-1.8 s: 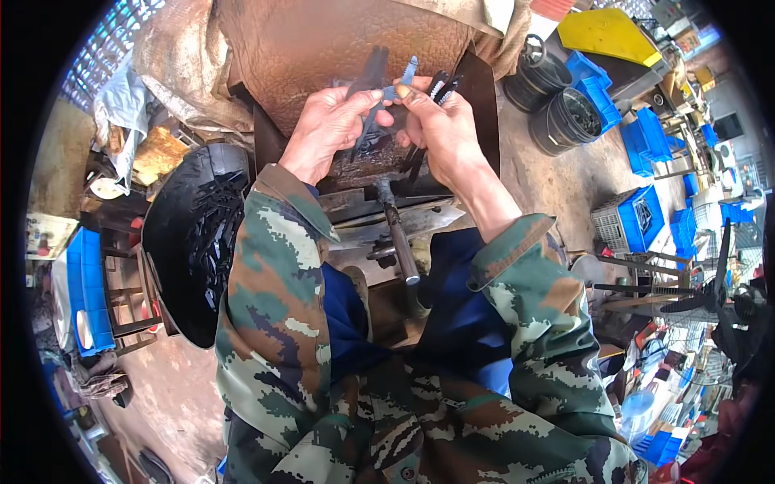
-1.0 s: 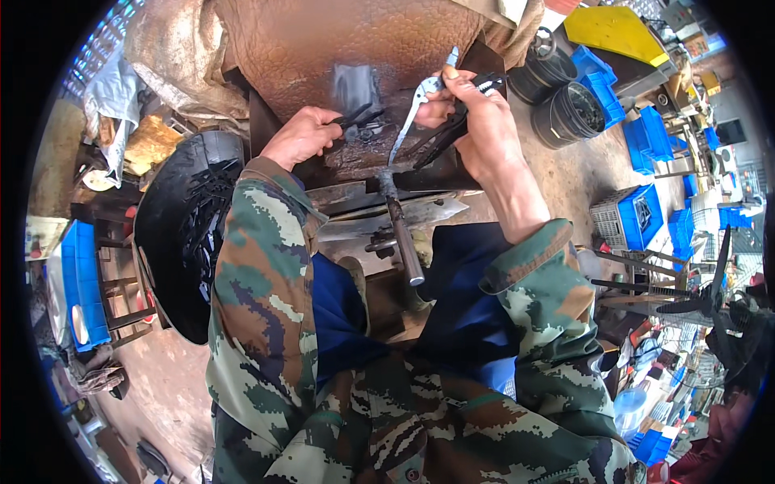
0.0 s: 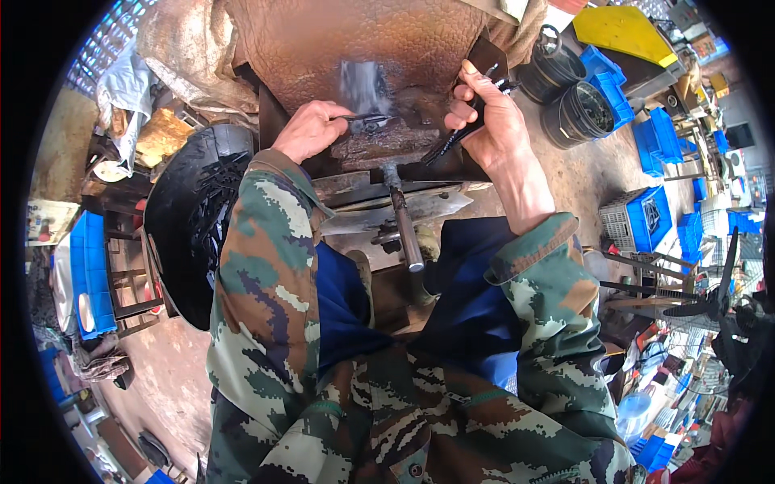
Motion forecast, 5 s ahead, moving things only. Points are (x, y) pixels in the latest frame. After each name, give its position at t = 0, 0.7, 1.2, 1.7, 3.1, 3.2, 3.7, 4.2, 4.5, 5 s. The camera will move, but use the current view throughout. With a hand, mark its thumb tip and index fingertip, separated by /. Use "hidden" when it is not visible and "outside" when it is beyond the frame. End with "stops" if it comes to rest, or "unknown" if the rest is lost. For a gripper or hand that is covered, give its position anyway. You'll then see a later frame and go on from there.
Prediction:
metal clamp fixture with lever handle: (396, 191) (393, 191) (380, 135) (376, 62) (366, 70) (371, 67) (375, 63) (375, 59) (374, 60) (369, 61)
bundle of dark metal blade blanks: (465, 123) (411, 208) (395, 134) (398, 46) (415, 43) (419, 44) (417, 47) (417, 47) (415, 47) (409, 49)
small bunch of dark metal blade blanks: (354, 117) (327, 97) (316, 82) (306, 79) (194, 203) (199, 201) (200, 201) (200, 196) stops
left hand: (342, 125)/(349, 119) (325, 109)/(322, 108) (317, 79)/(314, 77) (306, 84)/(302, 83) (198, 208)/(190, 200) (200, 208)/(193, 199) (200, 209)/(195, 201) (205, 201)/(201, 199) (204, 190)/(199, 197) (206, 185)/(207, 189)
right hand: (473, 70)/(464, 72) (422, 214)/(398, 200) (381, 146)/(385, 125) (366, 36)/(378, 38) (379, 19)/(379, 23) (383, 19)/(383, 23) (384, 18)/(383, 23) (385, 18)/(383, 27) (384, 19)/(379, 22) (378, 18)/(374, 24)

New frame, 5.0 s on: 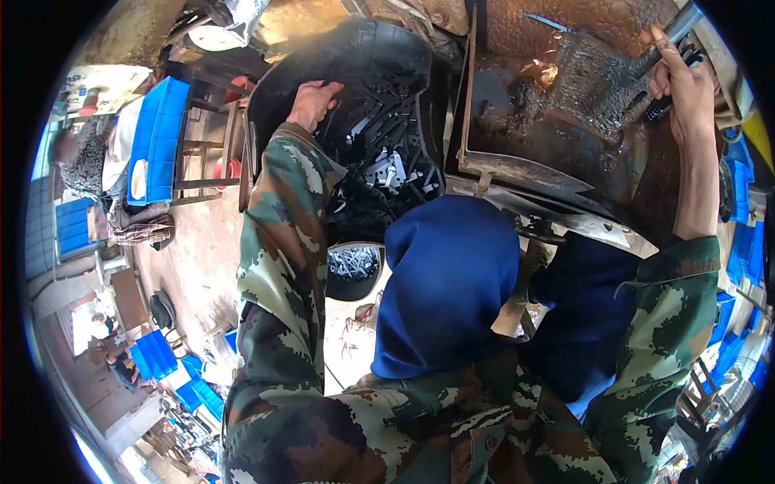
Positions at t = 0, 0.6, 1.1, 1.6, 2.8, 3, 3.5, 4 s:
small bunch of dark metal blade blanks: (325, 87) (293, 138) (339, 156) (301, 123) (308, 111) (287, 120) (317, 169) (323, 169)
left hand: (341, 83)/(340, 89) (313, 135)/(313, 139) (340, 151)/(343, 159) (310, 128)/(308, 122) (321, 113)/(320, 119) (305, 119)/(306, 125) (325, 171)/(329, 176) (329, 179)/(331, 179)
right hand: (659, 34)/(644, 31) (654, 39)/(640, 34) (654, 36)/(638, 35) (658, 40)/(643, 25) (650, 34)/(635, 32) (654, 34)/(640, 30) (655, 30)/(655, 45) (656, 31)/(655, 47)

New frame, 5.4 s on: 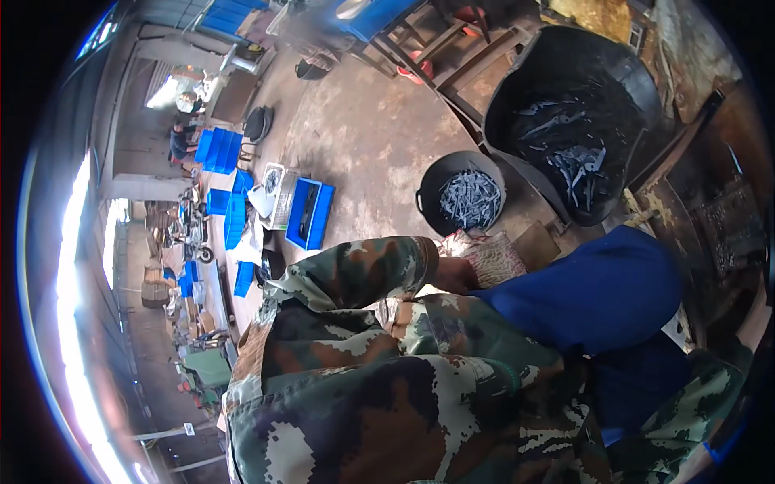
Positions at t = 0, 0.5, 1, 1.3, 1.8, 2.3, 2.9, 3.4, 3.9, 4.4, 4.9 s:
metal clamp fixture with lever handle: hidden hidden (737, 232) (749, 242) (758, 236) (767, 240) (724, 306) (722, 317) stops
bundle of dark metal blade blanks: hidden hidden hidden hidden (767, 248) (766, 252) (700, 311) (740, 321) (750, 302) (748, 315) (739, 343)
small bunch of dark metal blade blanks: hidden hidden hidden (500, 219) (646, 183) hidden (738, 198) (721, 208) (759, 238) (734, 211) hidden
curved steel blade blank: (738, 162) (738, 162) (738, 162) (738, 162) hidden hidden hidden hidden (752, 245) (755, 267) (745, 322)
left hand: (465, 299)/(475, 297) (466, 298)/(470, 293) (456, 294)/(464, 289) (491, 225)/(507, 227) unknown

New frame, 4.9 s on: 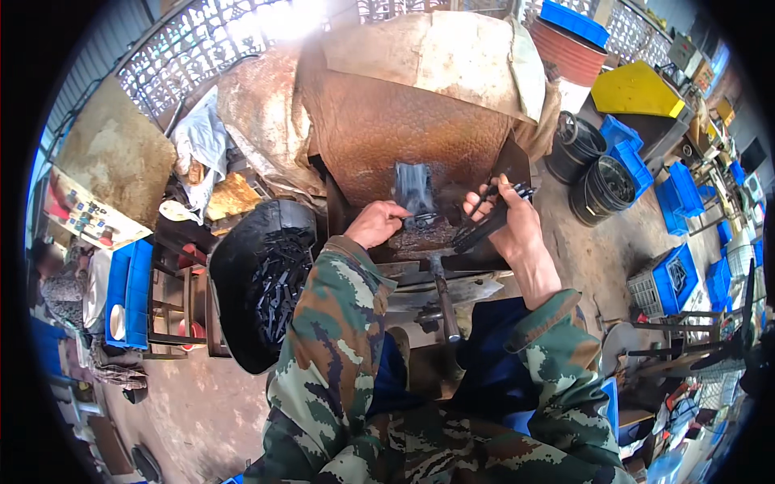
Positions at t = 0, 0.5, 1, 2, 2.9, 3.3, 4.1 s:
metal clamp fixture with lever handle: (437, 271) (437, 271) (421, 276) (414, 171) (399, 164) stops
bundle of dark metal blade blanks: (492, 220) (466, 233) (444, 302) (441, 158) (426, 145) stops
curved steel blade blank: (418, 218) (402, 221) (402, 221) (357, 169) stops
left hand: (386, 226)/(398, 217) (378, 211)/(375, 209) (382, 203)/(373, 206) (386, 167)/(385, 166) (269, 286)/(264, 279) (270, 302)/(260, 291) (260, 312)/(259, 308)
right hand: (491, 175)/(482, 182) (445, 240)/(442, 236) (460, 308)/(432, 295) (407, 146)/(415, 146) (400, 135)/(412, 133) stops

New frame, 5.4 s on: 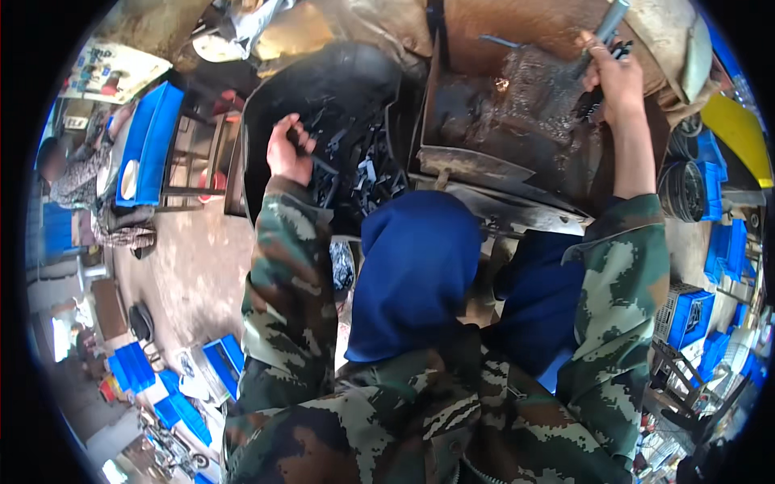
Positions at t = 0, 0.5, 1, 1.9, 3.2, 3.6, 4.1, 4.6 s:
bundle of dark metal blade blanks: (601, 82) (597, 91) (596, 86) (595, 90) (592, 82) (585, 81) stops
handful of dark metal blade blanks: (299, 143) (323, 156) (320, 161) (317, 150) (370, 124) (518, 37) (550, 67) (559, 59)
left hand: (289, 118)/(294, 118) (315, 136)/(318, 126) (305, 139)/(321, 131) (335, 129)/(341, 131) (373, 83)/(394, 91) (517, 1)/(552, 43) (547, 40)/(574, 58) (576, 63)/(572, 54)

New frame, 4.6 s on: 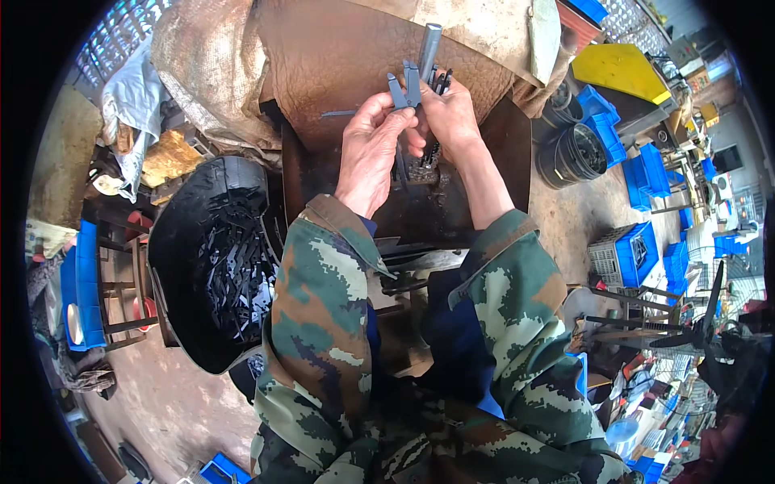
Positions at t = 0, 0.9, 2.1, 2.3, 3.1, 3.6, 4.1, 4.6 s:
metal clamp fixture with lever handle: (420, 127) (444, 206) (438, 261) (438, 261) (438, 261) (438, 261) (438, 261) (437, 244)
bundle of dark metal blade blanks: (436, 109) (450, 190) (476, 175) (465, 174) (500, 180) (509, 183) (447, 253) (454, 251)
handful of dark metal blade blanks: (403, 106) (348, 108) (407, 126) (401, 137) (384, 162) (374, 171) (358, 147) (346, 123)
curved steel blade blank: (339, 114) hidden (428, 124) (422, 136) (486, 141) hidden hidden hidden
left hand: (416, 107)/(413, 97) (344, 108)/(351, 104) (425, 142)/(429, 150) (430, 151)/(434, 159) (379, 176)/(379, 176) (372, 177)/(376, 167) (358, 159)/(351, 159) (350, 130)/(345, 131)
right hand: (414, 80)/(416, 89) (414, 216)/(416, 193) (468, 135)/(462, 130) (455, 136)/(450, 137) (522, 130)/(508, 135) (510, 147)/(501, 143) (445, 267)/(431, 251) (434, 268)/(431, 244)

